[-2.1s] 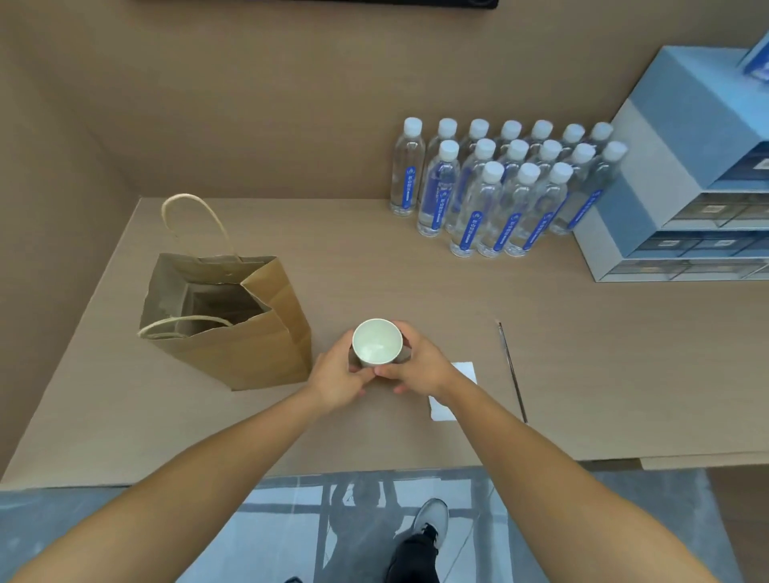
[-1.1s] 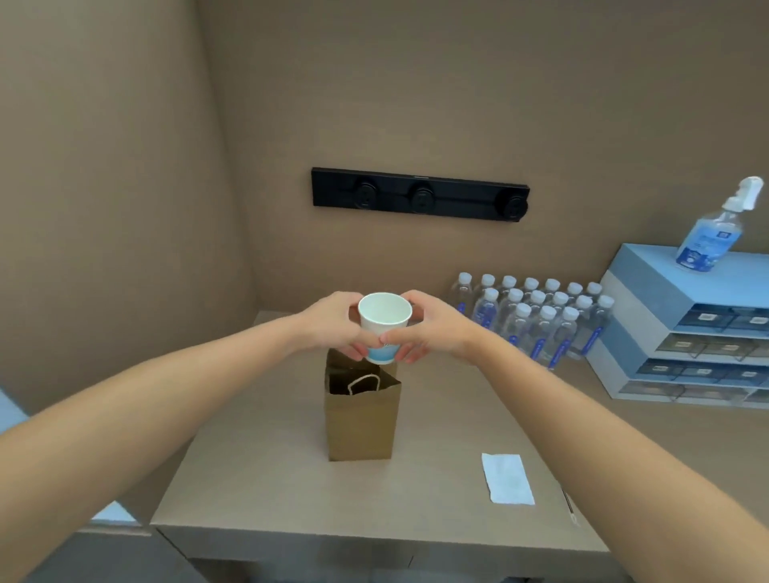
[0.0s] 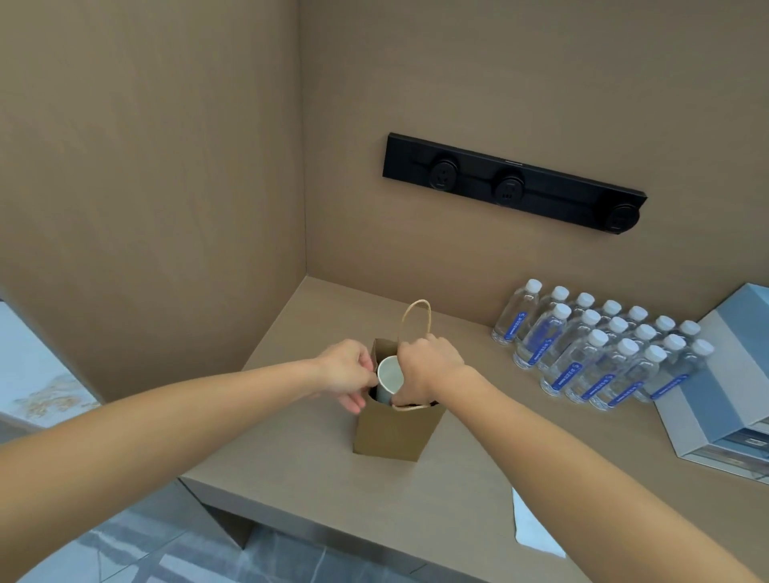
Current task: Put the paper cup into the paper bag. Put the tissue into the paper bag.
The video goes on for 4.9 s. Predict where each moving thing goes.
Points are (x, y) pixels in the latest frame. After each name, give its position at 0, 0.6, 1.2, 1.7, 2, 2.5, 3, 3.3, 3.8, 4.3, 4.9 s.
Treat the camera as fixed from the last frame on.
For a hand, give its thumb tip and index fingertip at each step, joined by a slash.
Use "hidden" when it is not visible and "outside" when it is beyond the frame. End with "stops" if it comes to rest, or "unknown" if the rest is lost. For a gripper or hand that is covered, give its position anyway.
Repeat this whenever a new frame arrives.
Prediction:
white paper cup: (389, 379) hidden hidden (382, 414) stops
white tissue: (535, 527) (535, 527) (535, 527) (535, 527) (535, 527) (527, 513) (474, 403) (419, 368) hidden hidden (399, 419)
left hand: (371, 378)/(369, 375) (368, 380)/(372, 377) (375, 371)/(371, 385) (328, 428)/(324, 414) (331, 449)/(319, 417) (330, 455)/(312, 428) (330, 450)/(314, 420) (330, 449)/(315, 419) (331, 449)/(317, 419) (331, 450)/(317, 419) (357, 464)/(330, 439)
right hand: (391, 396)/(407, 367) (382, 403)/(381, 404) (382, 408)/(380, 406) (472, 364)/(449, 375) (507, 485)/(513, 473) (522, 501)/(544, 490) (487, 388)/(478, 379) (430, 353)/(418, 351) (405, 387)/(401, 385) (403, 389)/(396, 389) (526, 479)/(536, 478)

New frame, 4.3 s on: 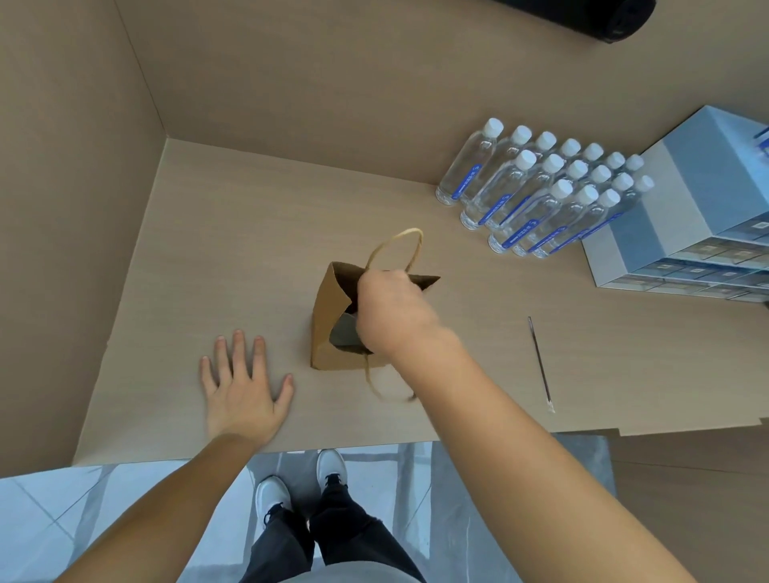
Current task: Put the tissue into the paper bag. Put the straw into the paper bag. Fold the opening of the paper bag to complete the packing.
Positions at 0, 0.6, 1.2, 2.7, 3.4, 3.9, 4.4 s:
thin dark straw: (541, 364) (541, 364) (546, 352) (403, 308) (355, 332) hidden hidden
brown paper bag: (354, 317) (354, 317) (354, 317) (354, 317) (354, 317) (366, 334) (364, 342)
left hand: (286, 375)/(256, 343) (321, 379)/(281, 360) (316, 377)/(275, 379) (319, 386)/(281, 359) (322, 356)/(323, 311) (328, 341)/(368, 316) (309, 330)/(329, 332)
right hand: (374, 307)/(364, 308) (506, 359)/(510, 351) (529, 370)/(541, 368) (421, 325)/(422, 321) (435, 333)/(420, 311) (412, 345)/(393, 319) (430, 340)/(422, 337)

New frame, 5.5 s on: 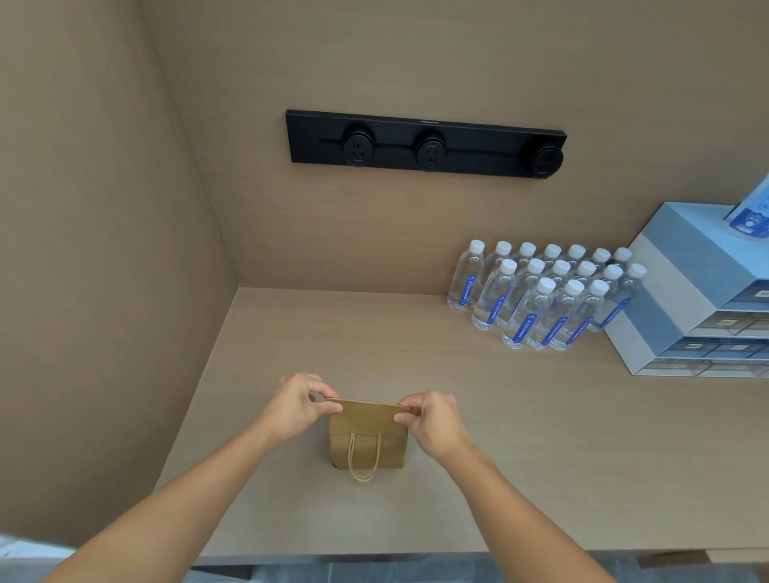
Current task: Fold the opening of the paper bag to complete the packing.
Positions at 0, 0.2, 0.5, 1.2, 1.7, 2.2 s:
brown paper bag: (368, 434) (364, 438) (365, 439) (371, 403) (386, 330) (393, 330)
left hand: (342, 408)/(339, 403) (360, 422)/(362, 413) (348, 432)/(358, 413) (344, 385)/(349, 385) (357, 316)/(358, 314) (366, 316)/(370, 311)
right hand: (396, 414)/(395, 416) (367, 420)/(369, 414) (391, 425)/(390, 426) (402, 392)/(402, 398) (413, 316)/(410, 321) (420, 324)/(414, 319)

